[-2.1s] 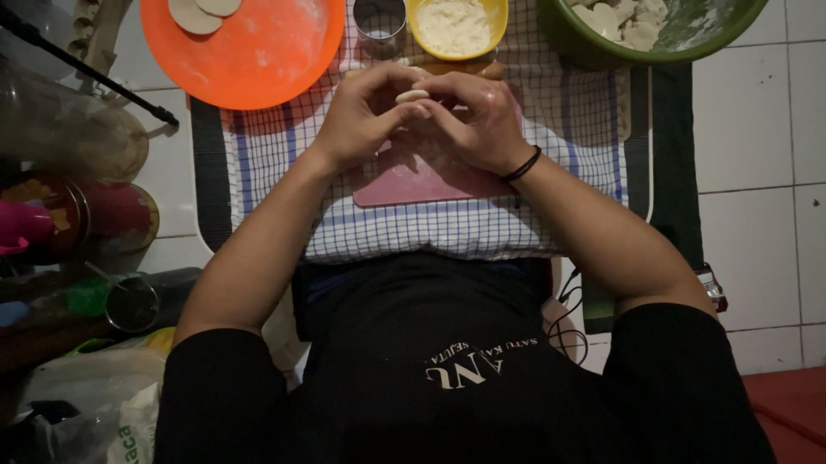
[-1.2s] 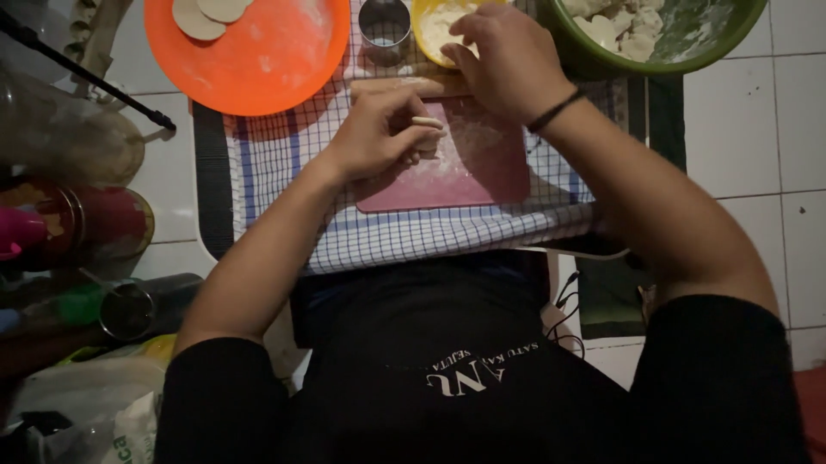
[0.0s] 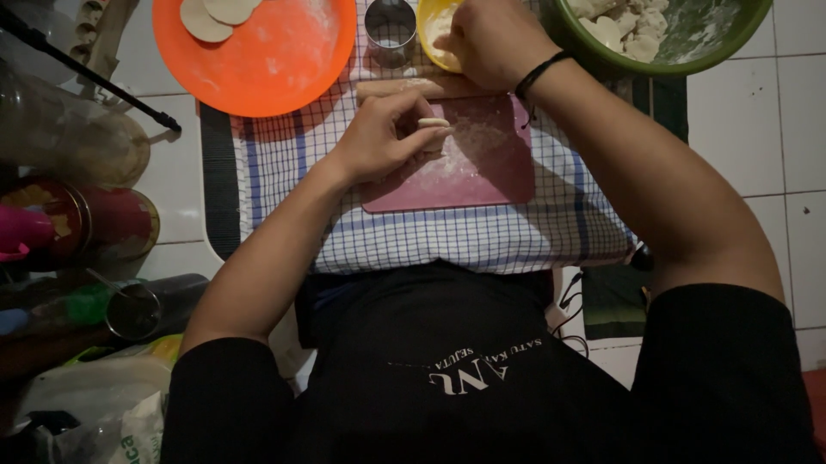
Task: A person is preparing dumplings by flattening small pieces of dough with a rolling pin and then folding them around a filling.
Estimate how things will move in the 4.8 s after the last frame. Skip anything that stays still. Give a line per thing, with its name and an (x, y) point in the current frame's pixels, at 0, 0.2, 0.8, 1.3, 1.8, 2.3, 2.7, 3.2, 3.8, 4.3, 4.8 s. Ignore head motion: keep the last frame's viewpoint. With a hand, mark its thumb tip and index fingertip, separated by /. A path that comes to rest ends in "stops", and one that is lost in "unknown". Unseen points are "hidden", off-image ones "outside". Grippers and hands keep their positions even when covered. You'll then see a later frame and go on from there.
small flat piece of dough: (434, 122) (433, 122) (434, 122) (436, 125) (436, 124) (436, 117) (445, 111) (482, 103) stops
left hand: (443, 133)/(432, 135) (442, 132)/(432, 133) (442, 132)/(431, 132) (439, 134)/(442, 131) (438, 125)/(441, 125) (433, 116)/(446, 112) (441, 115)/(436, 104) (431, 54)/(416, 54) (498, 73)/(435, 37) (481, 60)/(437, 37) (467, 41)/(441, 31)
right hand: (446, 38)/(469, 44) (461, 35)/(461, 39) (461, 10)/(483, 36) (471, 31)/(461, 25) (458, 47)/(463, 39) (453, 44)/(453, 38) (439, 131)/(440, 111) (478, 116)/(470, 107) stops

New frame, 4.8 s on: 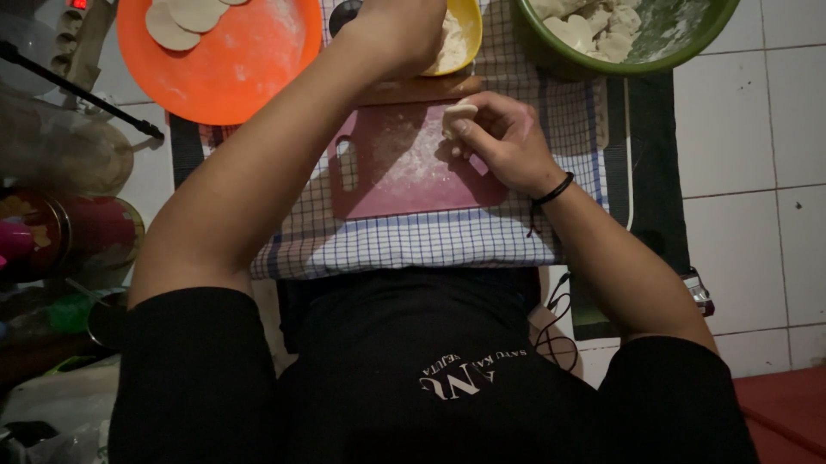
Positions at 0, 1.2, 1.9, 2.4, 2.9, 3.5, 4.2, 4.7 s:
small flat piece of dough: (460, 117) (454, 117) (435, 126) (427, 117) (412, 125) (408, 134) (414, 130) (414, 129)
left hand: (445, 47)/(419, 36) (469, 80)/(434, 10) (402, 116)/(406, 122) (416, 132)/(420, 121) (403, 127)/(397, 135) (413, 139)/(400, 142) (408, 127)/(417, 133) (403, 121)/(411, 121)
right hand: (455, 129)/(450, 118) (453, 130)/(448, 118) (439, 139)/(426, 124) (431, 129)/(423, 117) (422, 136)/(424, 128) (420, 151)/(415, 145) (414, 147)/(418, 153) (413, 146)/(416, 151)

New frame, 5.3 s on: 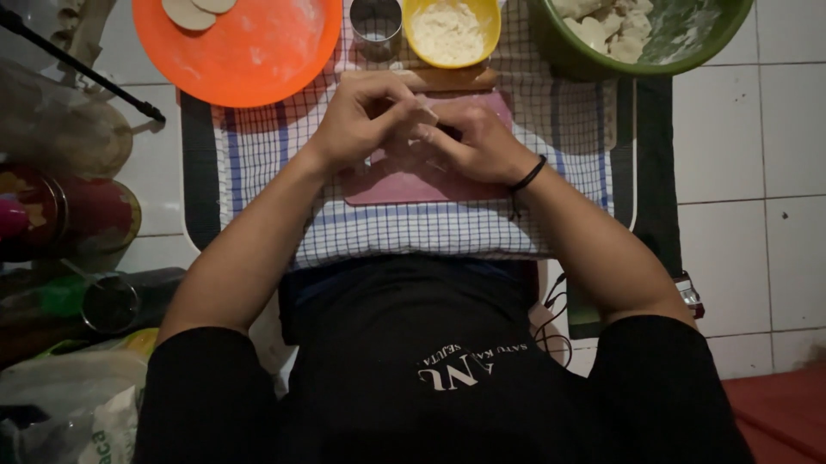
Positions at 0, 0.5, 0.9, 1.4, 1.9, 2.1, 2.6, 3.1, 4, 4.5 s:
small flat piece of dough: (425, 116) (429, 123) (427, 115) (424, 112) (425, 103) (424, 111) (423, 106) (432, 103) (427, 99) (426, 112)
left hand: (418, 108)/(420, 114) (423, 121)/(425, 124) (426, 119)/(430, 118) (429, 108)/(431, 113) (412, 90)/(426, 89) (413, 97)/(422, 106) (424, 111)/(430, 92) (420, 106)/(431, 93) (418, 107)/(426, 99) (425, 122)/(432, 112)
right hand: (424, 136)/(423, 140) (428, 144)/(429, 142) (433, 138)/(425, 136) (420, 141)/(425, 132) (432, 120)/(437, 132) (433, 126)/(434, 138) (428, 136)/(431, 125) (433, 119)/(434, 118) (439, 101)/(430, 115) (440, 102)/(437, 129)

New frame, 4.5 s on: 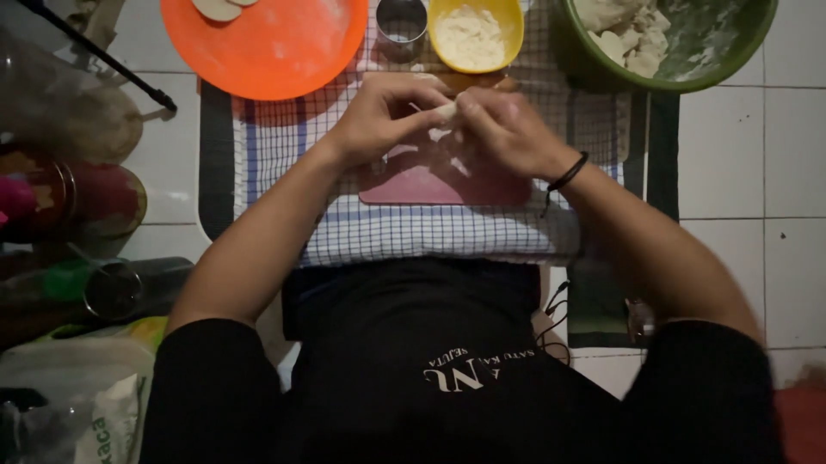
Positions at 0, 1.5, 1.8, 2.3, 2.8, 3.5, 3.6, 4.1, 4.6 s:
small flat piece of dough: (447, 112) (454, 117) (450, 112) (444, 105) (444, 107) (444, 97) (447, 92) (446, 105) (456, 113)
left hand: (446, 122)/(454, 113) (441, 117)/(453, 123) (450, 121)/(455, 126) (446, 117)/(453, 121) (447, 112)/(444, 127) (442, 104)/(452, 101) (442, 99)/(453, 95) (450, 119)/(450, 124) (447, 113)/(453, 123)
right hand: (461, 103)/(456, 130) (469, 94)/(469, 138) (458, 113)/(451, 124) (463, 105)/(455, 128) (466, 106)/(454, 127) (455, 111)/(452, 115) (460, 104)/(455, 110) (459, 105)/(462, 125) (472, 98)/(470, 128)

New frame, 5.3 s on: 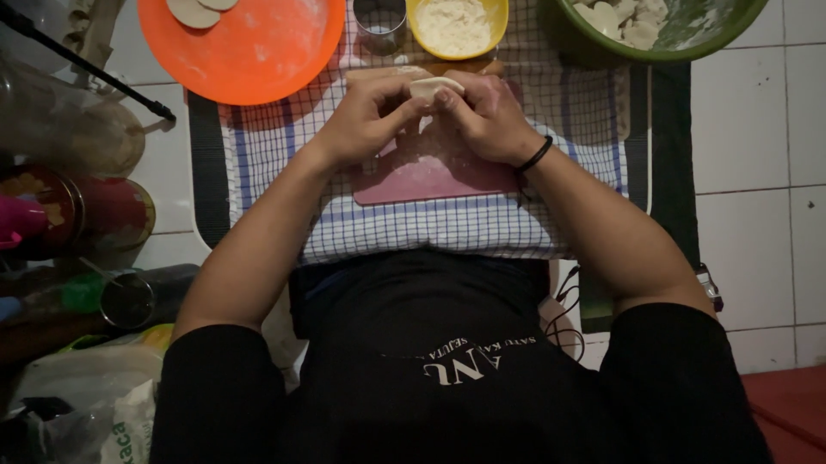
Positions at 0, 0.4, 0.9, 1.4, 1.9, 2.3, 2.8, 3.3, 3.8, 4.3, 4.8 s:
small flat piece of dough: (435, 89) (429, 91) (425, 91) (420, 92) (411, 100) (419, 94) (419, 99) (415, 90) (411, 89) (411, 83) (414, 94)
left hand: (425, 107)/(423, 116) (414, 94)/(415, 103) (418, 95)/(421, 95) (416, 103)/(422, 90) (409, 96)/(401, 98) (408, 85)/(418, 85) (416, 96)/(412, 108) (407, 81)/(421, 82) (408, 98)/(412, 67) (406, 96)/(414, 77) (403, 81)/(415, 72)
right hand: (439, 95)/(438, 109) (434, 108)/(425, 118) (432, 103)/(425, 125) (427, 120)/(423, 123) (417, 141)/(407, 116) (421, 120)/(424, 131) (421, 121)/(429, 135) (425, 111)/(423, 120) (424, 109)/(419, 115) (421, 111)/(422, 124) (420, 130)/(419, 123)

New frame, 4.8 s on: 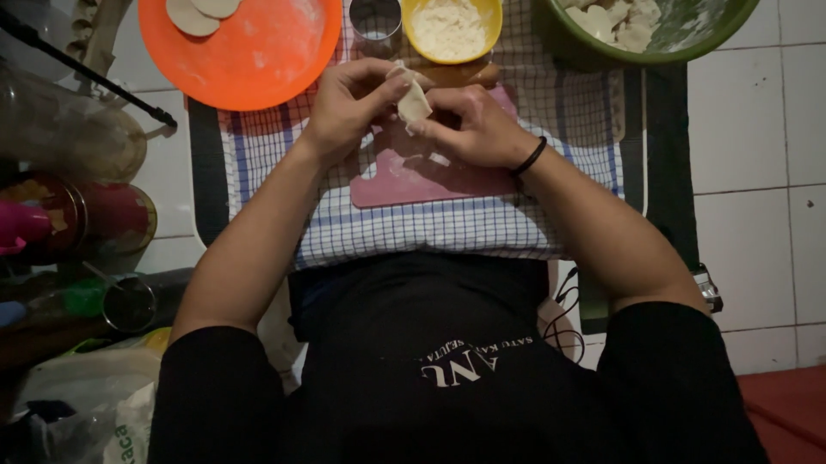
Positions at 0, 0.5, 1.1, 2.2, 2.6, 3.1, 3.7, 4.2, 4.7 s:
left hand: (401, 85)/(412, 77) (408, 93)/(416, 87) (397, 87)/(408, 87) (408, 131)/(414, 99) (402, 103)/(407, 93) (406, 100)/(406, 85) (404, 93)/(411, 84) (408, 99)/(409, 91) (408, 99)/(416, 94)
right hand: (418, 133)/(416, 127) (423, 139)/(414, 135) (423, 104)/(420, 106) (419, 102)/(414, 104) (414, 105)/(407, 105) (413, 115)/(407, 118) (418, 116)/(417, 117) (412, 114)/(420, 124) (416, 115)/(410, 115)

